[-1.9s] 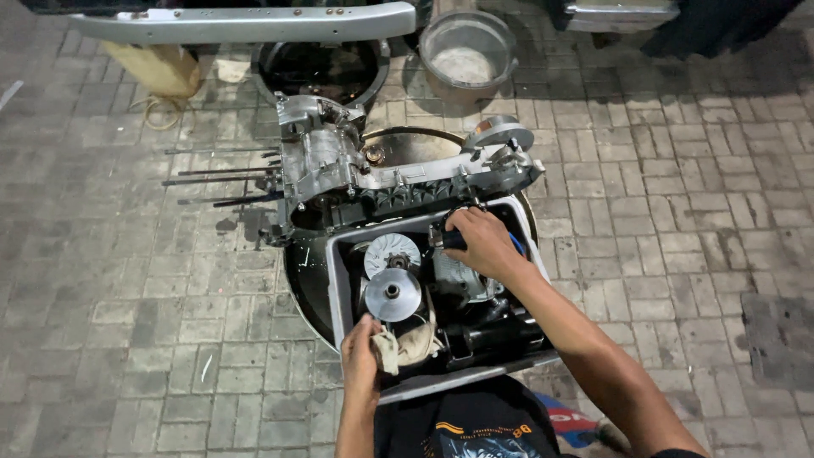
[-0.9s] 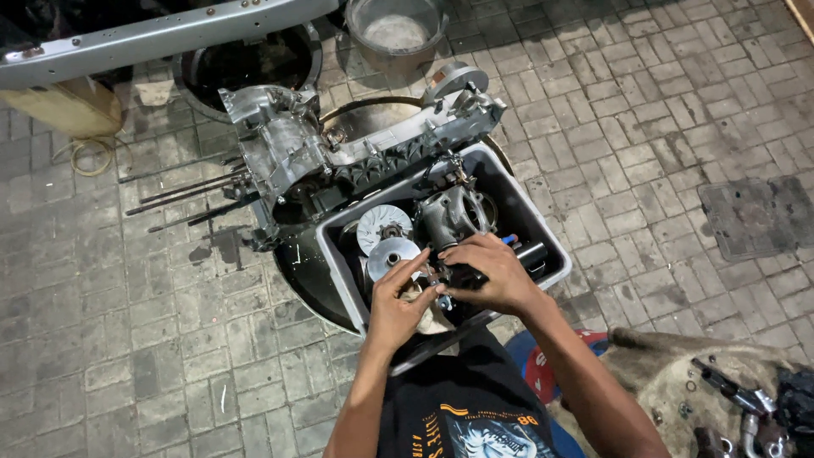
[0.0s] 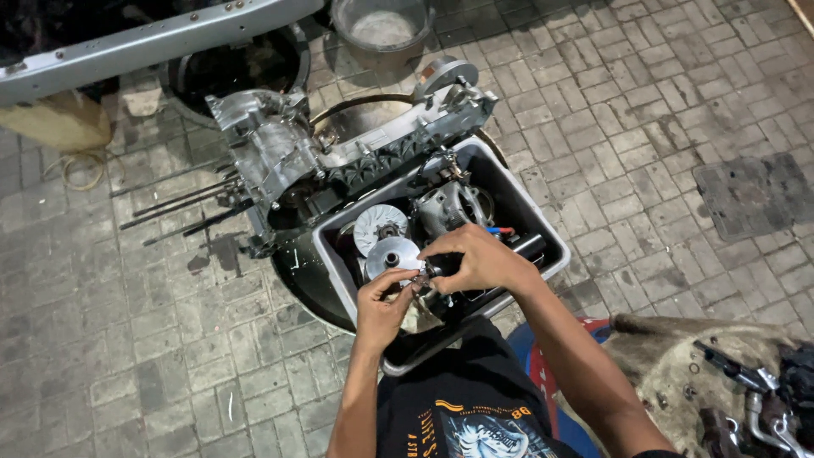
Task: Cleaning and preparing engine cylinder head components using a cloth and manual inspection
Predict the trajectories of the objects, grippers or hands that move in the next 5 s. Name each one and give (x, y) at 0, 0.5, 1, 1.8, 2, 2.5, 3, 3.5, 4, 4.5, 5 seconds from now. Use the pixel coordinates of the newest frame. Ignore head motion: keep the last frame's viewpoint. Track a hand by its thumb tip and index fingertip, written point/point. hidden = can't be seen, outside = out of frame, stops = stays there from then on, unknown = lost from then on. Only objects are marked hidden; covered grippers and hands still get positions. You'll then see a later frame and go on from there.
black ignition coil with blue-red lead: (441, 265) (484, 239) (478, 179) (396, 173) (390, 197) (475, 242) (589, 318) (656, 377) (609, 363) (556, 288) (576, 346)
beige cloth rag: (410, 316) (454, 302) (469, 235) (411, 234) (407, 259) (441, 291) (543, 365) (629, 419) (579, 402) (550, 343) (573, 388)
small dark bolt: hidden hidden hidden hidden hidden hidden hidden hidden hidden (655, 400) (671, 385)
left hand: (420, 284)/(419, 273) (456, 262)/(453, 245) (471, 193)/(453, 166) (389, 186)/(375, 175) (379, 209)/(368, 194) (439, 249)/(434, 226) (562, 317)/(550, 274) (646, 375)/(628, 337) (588, 359)/(567, 324) (551, 323)/(531, 299) (562, 355)/(529, 310)
right hand: (432, 284)/(417, 256) (466, 257)/(462, 239) (497, 196)/(499, 159) (511, 190)/(508, 187) (502, 228)/(502, 209) (544, 313)/(542, 290) (608, 352)/(606, 355) (654, 406)/(650, 404) (642, 448)/(644, 410) (653, 409)/(658, 394) (671, 394)/(671, 383)

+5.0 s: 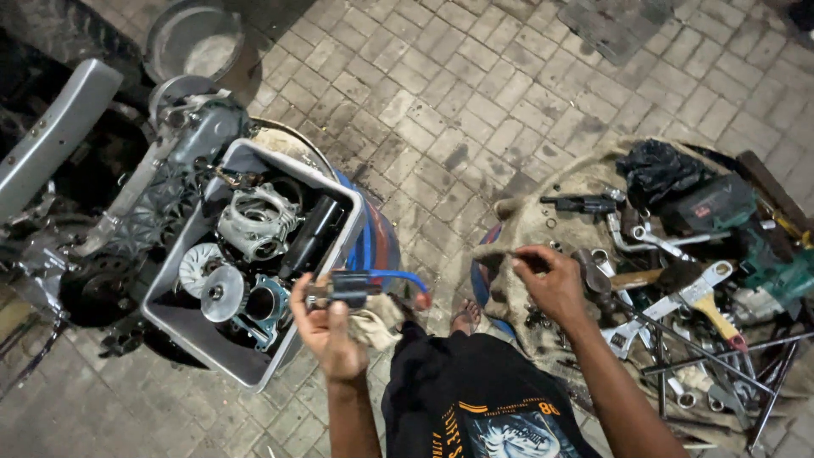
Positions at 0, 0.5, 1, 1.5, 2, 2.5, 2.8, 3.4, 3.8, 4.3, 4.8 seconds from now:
black ignition coil with blue-red lead: (348, 289) (369, 293) (345, 299) (243, 271) (217, 239) (260, 236) (211, 190) (267, 175) stops
beige cloth rag: (374, 323) (397, 335) (369, 338) (296, 299) (274, 272) (309, 277) (266, 307) (250, 344) (240, 348) (234, 356) (208, 356)
smooth silver pulley disc: (221, 293) (221, 293) (221, 293) (221, 293) (221, 293) (221, 293) (221, 293) (225, 286) (223, 297) (213, 308) (229, 285)
small dark bolt: (514, 256) (399, 298) (372, 292) (504, 265) hidden hidden hidden hidden hidden hidden hidden
left hand: (338, 304)/(307, 278) (364, 311)/(326, 288) (349, 322)/(293, 305) (232, 276)/(238, 277) (198, 254)/(209, 243) (246, 244)/(257, 237) (212, 276)/(213, 266) (246, 297)/(197, 273) (237, 319)/(199, 282) (234, 331)/(182, 294) (207, 326)/(162, 307)
right hand: (516, 264)/(515, 253) (410, 303)/(407, 296) (374, 301)/(374, 291) (503, 272)/(501, 265) (518, 279)/(528, 264) (280, 249)/(272, 231) (228, 180)/(227, 185) (277, 187)/(282, 175) (207, 239)/(192, 220) (187, 332)/(190, 314) (198, 294)/(213, 282)

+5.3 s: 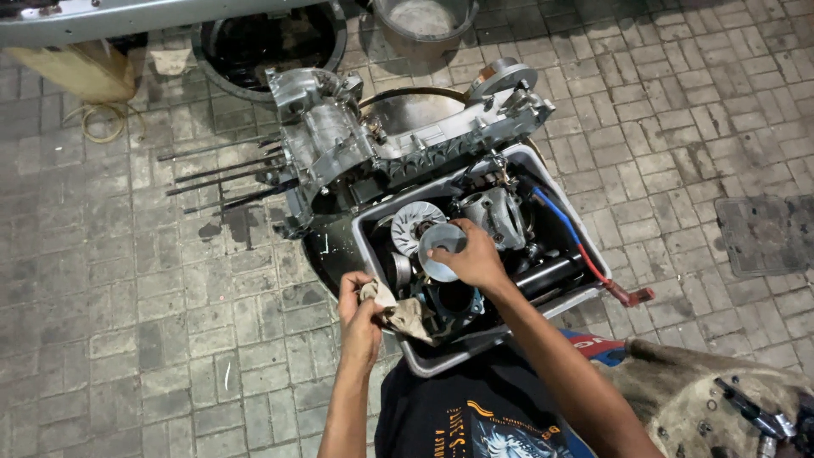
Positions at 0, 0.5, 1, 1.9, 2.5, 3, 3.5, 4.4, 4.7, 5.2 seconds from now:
black ignition coil with blue-red lead: (528, 188) (528, 188) (528, 188) (528, 188) (528, 188) (535, 182) (548, 149) (515, 239) (487, 247) (457, 274)
beige cloth rag: (398, 313) (386, 339) (450, 424) (460, 441) (519, 369) (672, 339) (733, 256) (535, 254) (521, 243) (534, 269)
left hand: (379, 303)/(366, 281) (364, 337)/(361, 322) (454, 433)/(442, 431) (434, 427)/(440, 423) (494, 258)/(493, 248) (532, 187)/(542, 183) (538, 123)/(550, 117) (497, 210)/(513, 215) (474, 227)/(504, 206) (416, 230)/(454, 221)
right hand: (430, 256)/(446, 229) (441, 253)/(464, 235) (484, 457)/(481, 451) (469, 411)/(466, 386) (492, 364)/(490, 350) (608, 359)/(602, 352) (618, 294)/(611, 295) (522, 261)/(502, 230) (510, 245)/(494, 225) (538, 283)/(548, 269)

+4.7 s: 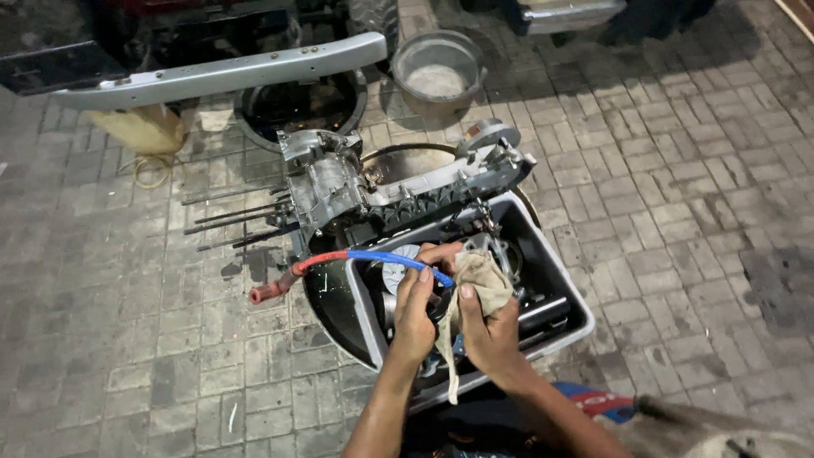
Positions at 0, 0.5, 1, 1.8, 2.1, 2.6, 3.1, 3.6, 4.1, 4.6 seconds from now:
black ignition coil with blue-red lead: (445, 288) (412, 311) (419, 319) (434, 282) (429, 279) (427, 290) (430, 281) (425, 311) (433, 302) (408, 309)
beige cloth rag: (478, 285) (494, 311) (452, 300) (454, 290) (451, 289) (442, 302) (461, 288) (450, 304) (459, 312) (473, 328)
left hand: (426, 268)/(458, 250) (376, 269)/(412, 263) (395, 277)/(432, 239) (429, 272)/(452, 287) (425, 265)/(449, 288) (418, 260)/(440, 234) (413, 261)/(419, 220) (407, 259)/(430, 216) (418, 264)/(445, 222) (374, 237)/(407, 205)
right hand: (467, 287)/(456, 268) (497, 324)/(508, 311) (412, 319)/(413, 289) (443, 313)/(432, 311) (435, 290)/(434, 298) (422, 300)/(420, 302) (436, 294)/(430, 282) (440, 300)/(438, 306) (445, 310)/(448, 302) (468, 333)/(468, 322)

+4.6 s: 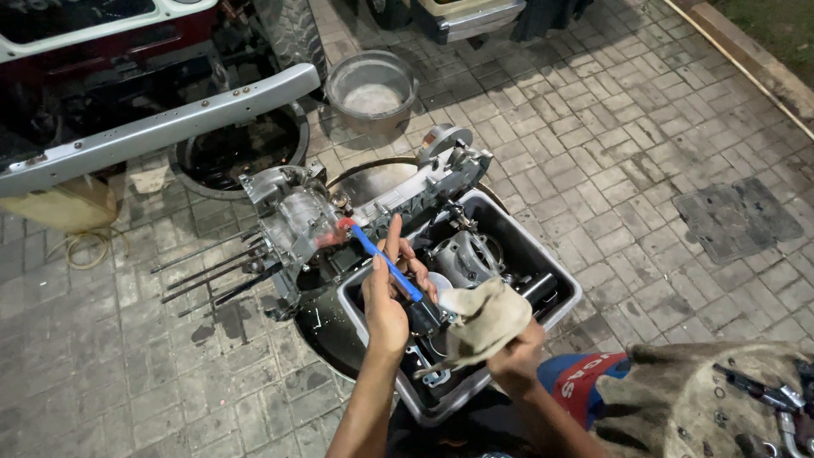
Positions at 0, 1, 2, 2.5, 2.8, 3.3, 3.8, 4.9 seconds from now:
black ignition coil with blue-red lead: (425, 317) (435, 322) (426, 333) (443, 328) (444, 307) (463, 300) (454, 309) (446, 304)
beige cloth rag: (486, 321) (477, 329) (503, 298) (486, 315) (471, 328) (496, 308) (496, 308) (500, 296)
left hand: (377, 256)/(398, 219) (379, 285)/(424, 243) (404, 305)/(439, 265) (422, 293)/(461, 262) (439, 287)/(464, 243) (456, 308)/(472, 272) (473, 321)/(445, 262) (460, 312)/(455, 270)
right hand: (482, 327)/(480, 316) (461, 329)/(465, 303) (489, 290)/(475, 274) (482, 299)/(478, 276) (459, 325)/(459, 299) (469, 311)/(476, 283) (469, 305)/(485, 273) (480, 288)/(478, 268)

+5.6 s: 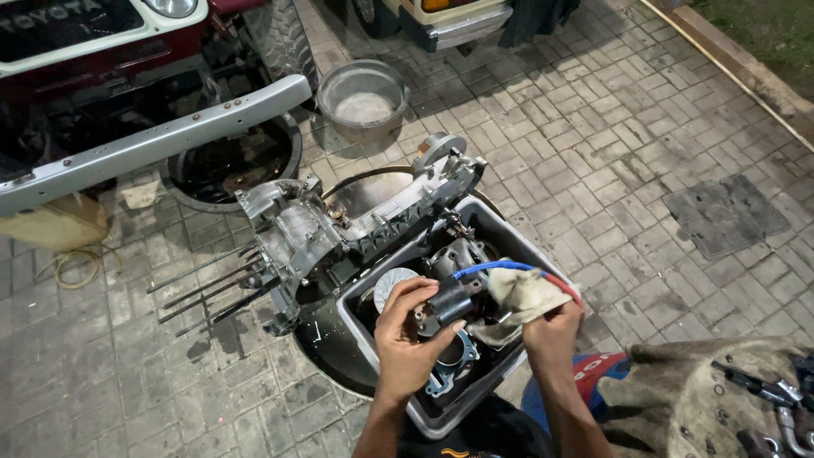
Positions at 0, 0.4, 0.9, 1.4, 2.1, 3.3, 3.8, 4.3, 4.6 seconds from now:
black ignition coil with blue-red lead: (448, 304) (470, 311) (492, 308) (457, 314) (441, 292) (419, 247) (411, 262) (396, 292) (394, 304)
beige cloth rag: (521, 298) (497, 328) (510, 316) (448, 319) (470, 308) (443, 264) (422, 290) (414, 282) (398, 288)
left hand: (462, 322)/(437, 289) (471, 326)/(486, 314) (455, 351)/(468, 349) (396, 336)/(402, 312) (441, 284)/(442, 293) (420, 231)/(425, 234) (405, 245)/(409, 266) (384, 238)/(394, 235) (360, 223)/(373, 223)
right hand: (510, 288)/(526, 271) (484, 317)/(472, 300) (509, 279)/(481, 298) (492, 290)/(466, 303) (437, 304)/(435, 303) (433, 280)/(431, 251) (429, 307)/(417, 289) (417, 297)/(403, 282) (400, 322)/(408, 317)

